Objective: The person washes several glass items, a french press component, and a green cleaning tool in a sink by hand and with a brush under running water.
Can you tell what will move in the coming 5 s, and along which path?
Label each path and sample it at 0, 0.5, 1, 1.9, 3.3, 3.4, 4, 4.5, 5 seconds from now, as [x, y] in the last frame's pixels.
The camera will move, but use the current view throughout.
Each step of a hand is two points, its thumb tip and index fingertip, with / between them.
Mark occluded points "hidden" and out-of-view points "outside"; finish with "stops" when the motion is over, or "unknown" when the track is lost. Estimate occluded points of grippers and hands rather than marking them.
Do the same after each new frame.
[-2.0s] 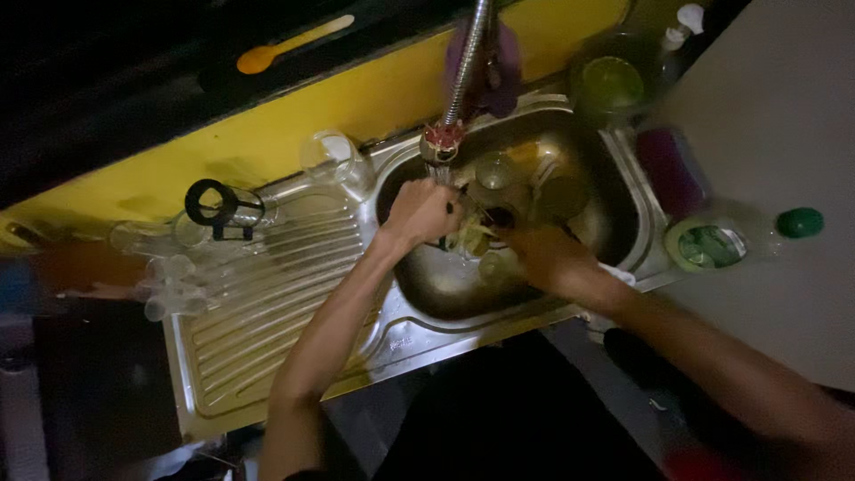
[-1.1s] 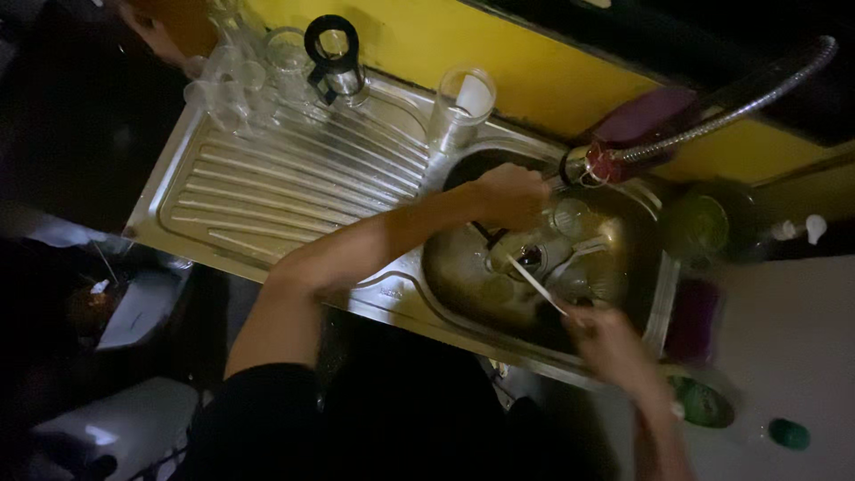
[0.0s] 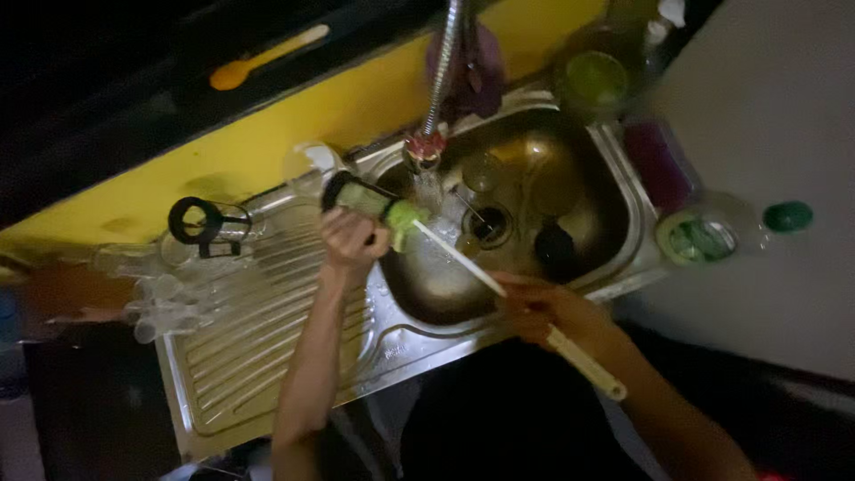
glass French press carafe with black frame: [361, 200] [389, 205] [381, 208] [428, 200] [416, 199] [410, 216] [419, 217] [409, 200] [425, 212]
long white bottle brush with green head: [497, 287] [488, 285] [476, 300] [640, 117] [523, 36] stops
left hand: [381, 220]/[374, 236] [402, 228]/[388, 244] [402, 225]/[392, 237] [404, 183]/[412, 194] [427, 223]/[430, 223] [429, 229]/[426, 229] [428, 242]/[427, 236] [382, 262]/[381, 256] [369, 310]/[373, 306]
right hand: [510, 285]/[484, 276] [501, 287]/[475, 273] [493, 325]/[479, 313] [637, 96]/[607, 83] [424, 210]/[425, 219] [424, 214]/[424, 228] [423, 221]/[429, 241] [423, 214]/[424, 229] [462, 204]/[459, 220]

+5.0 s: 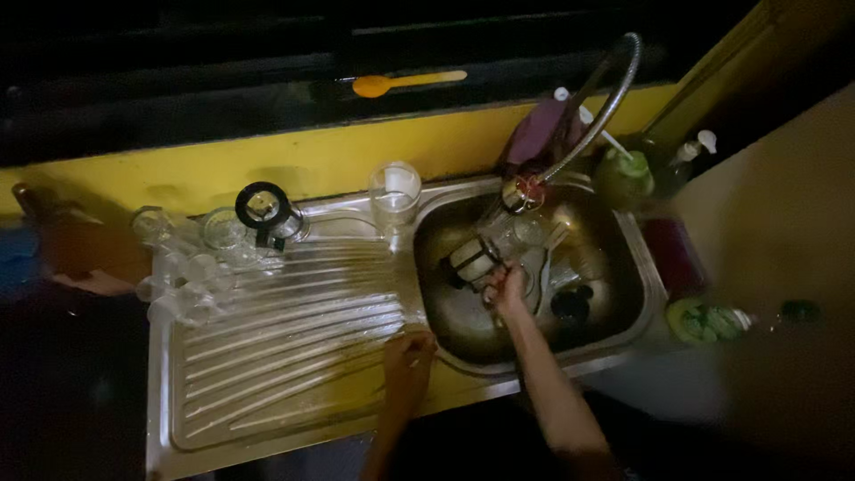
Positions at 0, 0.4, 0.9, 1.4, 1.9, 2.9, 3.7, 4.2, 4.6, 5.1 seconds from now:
glass French press carafe with black frame: [474, 262] [472, 264] [472, 240] [481, 241] [467, 261] [469, 236] [474, 248] [465, 270] [470, 260] [483, 251]
left hand: [431, 342]/[431, 340] [424, 356]/[426, 357] [422, 360]/[424, 356] [425, 363]/[428, 363] [423, 372]/[423, 371] [420, 375]/[422, 372] [515, 216]/[498, 172] [543, 219]/[532, 183] [541, 212]/[530, 179] [543, 211]/[532, 183]
right hand: [510, 261]/[508, 274] [514, 255]/[515, 272] [482, 245]/[477, 254] [484, 250]/[482, 247] [498, 265]/[490, 274] [486, 241]/[475, 253] [473, 260]/[465, 267] [473, 272]/[468, 279] [480, 269]/[477, 275] [485, 257]/[481, 262]

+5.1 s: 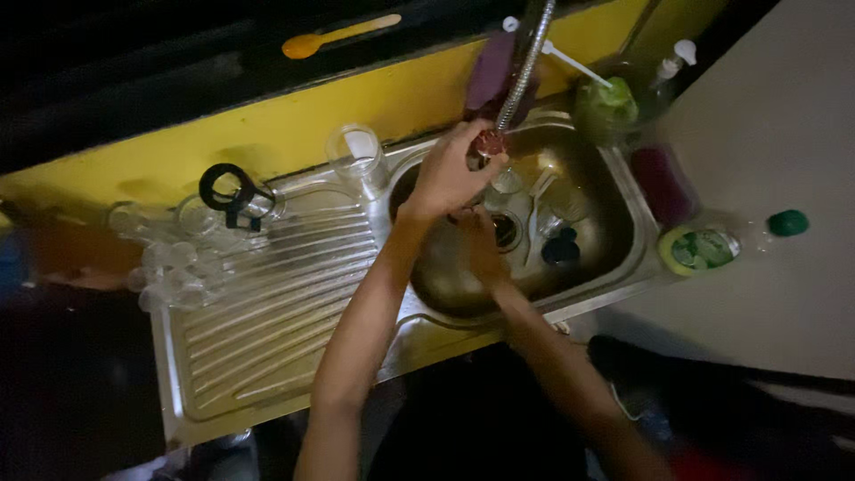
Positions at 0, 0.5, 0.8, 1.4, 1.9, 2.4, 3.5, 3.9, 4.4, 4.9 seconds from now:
glass French press carafe with black frame: [464, 208] [456, 228] [464, 219] [463, 217] [439, 230] [435, 212] [431, 222] [359, 221] [281, 188] [279, 174]
left hand: [504, 158]/[492, 128] [503, 163]/[492, 132] [504, 157]/[492, 129] [506, 155]/[494, 125] [440, 166]/[427, 137] [432, 209]/[403, 193] [406, 218]/[405, 208] [379, 232]/[330, 202] [310, 189]/[249, 168] [308, 174]/[241, 154]
right hand: [466, 214]/[463, 220] [470, 228]/[468, 231] [464, 230]/[461, 231] [463, 222]/[459, 222] [461, 229]/[455, 229] [469, 228]/[459, 225] [459, 236]/[460, 232] [477, 254]/[471, 248] [491, 272]/[484, 270] [487, 271]/[482, 263]

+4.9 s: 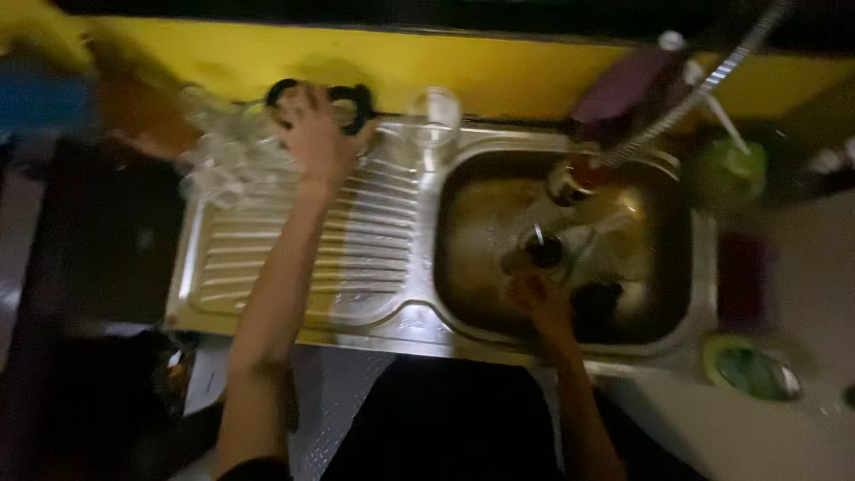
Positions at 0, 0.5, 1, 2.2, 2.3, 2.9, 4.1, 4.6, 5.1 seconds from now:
French press plunger with black lid: [597, 298] [597, 298] [582, 297] [518, 243] [517, 244] [506, 217] [496, 233] [494, 220] [506, 214]
small white scrubbing brush: [594, 237] [594, 237] [594, 237] [594, 237] [594, 237] [594, 237] [546, 261] [547, 251] [577, 253]
left hand: [376, 127]/[317, 84] [404, 179]/[379, 155] [519, 299]/[517, 289] [532, 247]/[522, 226] [530, 248]/[522, 229] [520, 225]/[529, 202] [512, 234]/[518, 228] [506, 223]/[512, 214] [523, 215]/[533, 195]
right hand: [522, 285]/[520, 275] [618, 288]/[628, 292] [571, 304]/[585, 303] [518, 269]/[530, 263] [519, 268]/[530, 261] [554, 237]/[562, 232] [545, 299]/[552, 290] [559, 286]/[557, 274] [596, 279]/[588, 244]

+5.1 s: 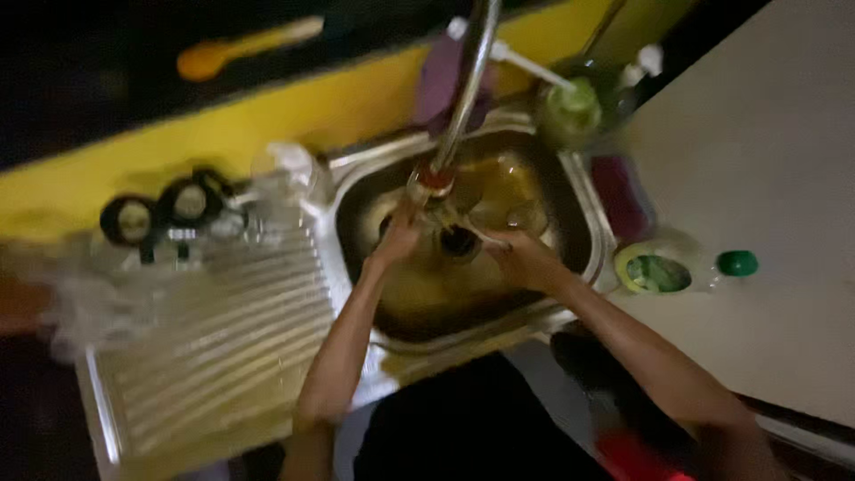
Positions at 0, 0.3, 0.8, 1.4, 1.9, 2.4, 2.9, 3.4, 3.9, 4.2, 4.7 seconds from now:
French press plunger with black lid: [406, 220] [404, 207] [412, 210] [414, 221] [404, 213] [409, 208] [413, 191] [408, 221] [348, 252] [231, 241] [111, 206]
small white scrubbing brush: [478, 234] [495, 209] [472, 228] [494, 232] [463, 233] [507, 259] [441, 265] hidden hidden hidden hidden
left hand: [423, 215]/[425, 193] [420, 207]/[429, 189] [422, 197]/[429, 187] [419, 213]/[424, 198] [423, 215]/[429, 202] [410, 210]/[417, 193] [405, 188]/[409, 194] [396, 215]/[400, 206] [361, 258]/[356, 247] [246, 232]/[248, 220] [119, 186]/[113, 180]
right hand: [502, 251]/[483, 222] [500, 229]/[496, 219] [494, 247]/[484, 235] [501, 247]/[497, 249] [495, 254]/[485, 248] [504, 300]/[497, 273] [458, 253]/[463, 235] [410, 230]/[416, 218] [355, 241]/[360, 231] [379, 261]/[368, 251] [436, 282]/[432, 275]

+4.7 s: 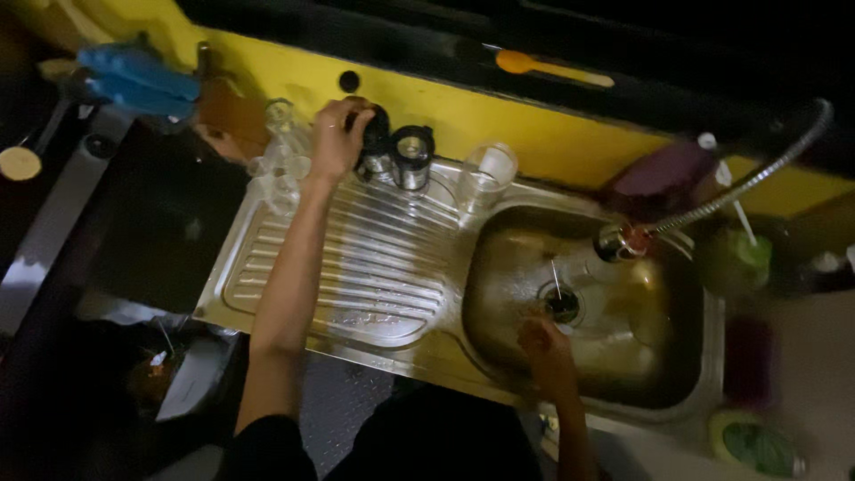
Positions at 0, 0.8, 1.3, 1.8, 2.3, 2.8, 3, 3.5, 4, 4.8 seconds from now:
French press plunger with black lid: [560, 301] [549, 303] [535, 272] [554, 266] [551, 272] [531, 255] [528, 264] [524, 276] [523, 274] [529, 269]
small white scrubbing brush: hidden hidden [542, 322] [542, 322] [542, 322] [553, 330] [595, 364] [607, 328] [603, 328] [585, 317]
left hand: [369, 112]/[368, 105] [312, 197]/[277, 189] [535, 298]/[536, 246] [559, 286]/[559, 242] [555, 284]/[562, 244] [540, 261]/[552, 248] [548, 271]/[554, 254] [535, 286]/[540, 274] [529, 283]/[538, 280] [536, 285]/[547, 285]
right hand: [522, 331]/[521, 322] [553, 308]/[553, 295] [529, 283]/[543, 268] [541, 278]/[562, 255] [558, 260]/[582, 244] [548, 316]/[540, 313] [582, 352]/[574, 348] [600, 348]/[603, 342] [605, 355]/[601, 347] [592, 350]/[591, 339]

